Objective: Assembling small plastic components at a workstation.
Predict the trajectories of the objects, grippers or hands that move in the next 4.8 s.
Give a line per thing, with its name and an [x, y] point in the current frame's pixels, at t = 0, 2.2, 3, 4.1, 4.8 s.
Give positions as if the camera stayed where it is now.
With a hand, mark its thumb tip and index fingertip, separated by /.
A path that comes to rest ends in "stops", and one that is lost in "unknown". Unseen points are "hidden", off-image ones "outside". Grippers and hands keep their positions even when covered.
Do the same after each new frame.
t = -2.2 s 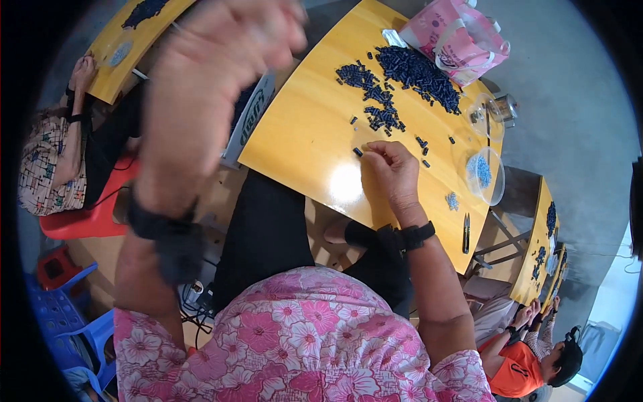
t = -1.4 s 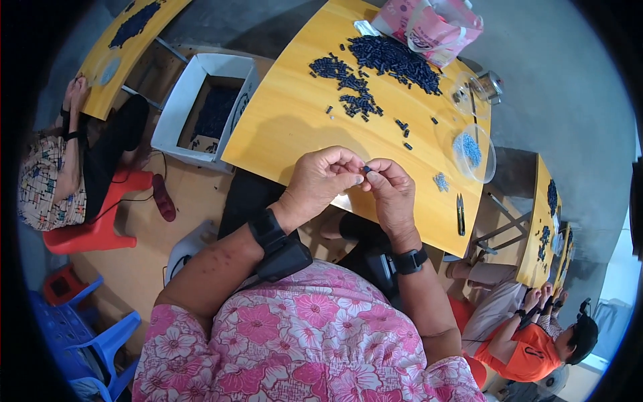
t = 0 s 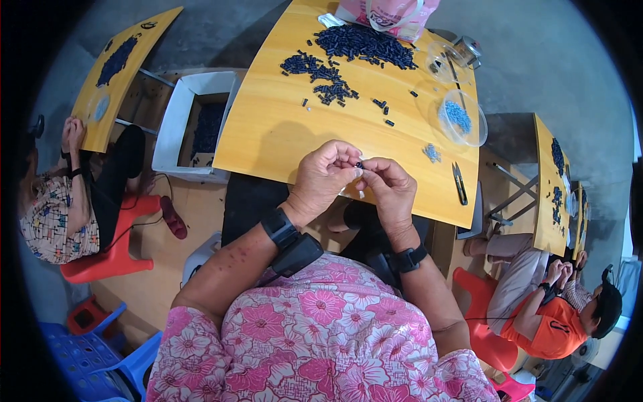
left hand: [356, 171]/[356, 157] [355, 175]/[352, 171] [355, 175]/[354, 171] unknown
right hand: [364, 171]/[361, 163] [423, 162]/[426, 157] [422, 162]/[423, 159] [424, 170]/[423, 168] [402, 172]/[401, 168]

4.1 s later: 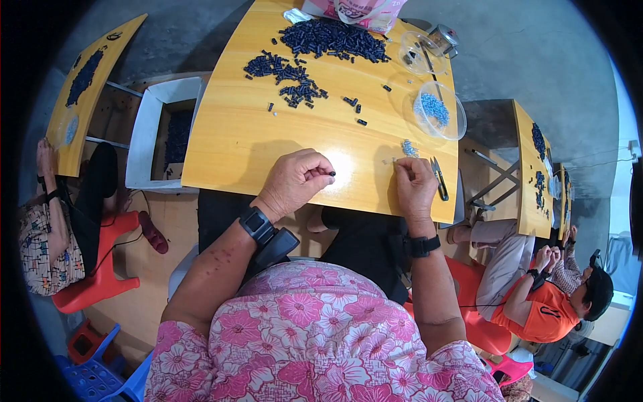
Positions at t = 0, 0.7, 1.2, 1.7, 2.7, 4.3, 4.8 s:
tiny light blue plastic insert: [393, 160] hidden hidden hidden hidden [373, 161] [373, 161]
right hand: [401, 167]/[400, 165] [378, 171]/[377, 168] [379, 174]/[378, 170] [376, 171]/[375, 167] [373, 166]/[372, 161] [384, 158]/[383, 156] [370, 171]/[370, 168]

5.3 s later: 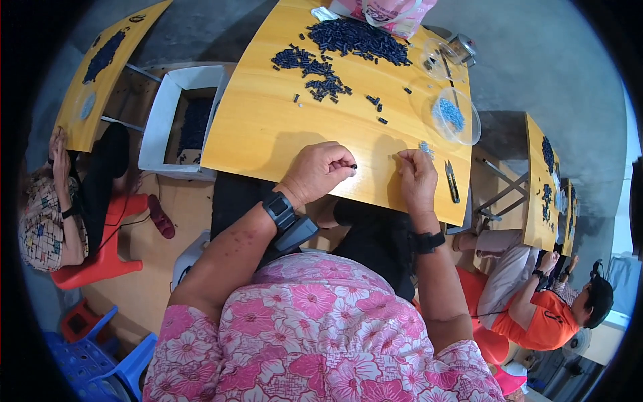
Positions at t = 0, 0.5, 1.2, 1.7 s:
tiny light blue plastic insert: [394, 157] [380, 160] [360, 164] [357, 167]
right hand: [402, 160]/[402, 158] [390, 160]/[395, 160] [362, 165]/[369, 161] [363, 166]/[366, 161]

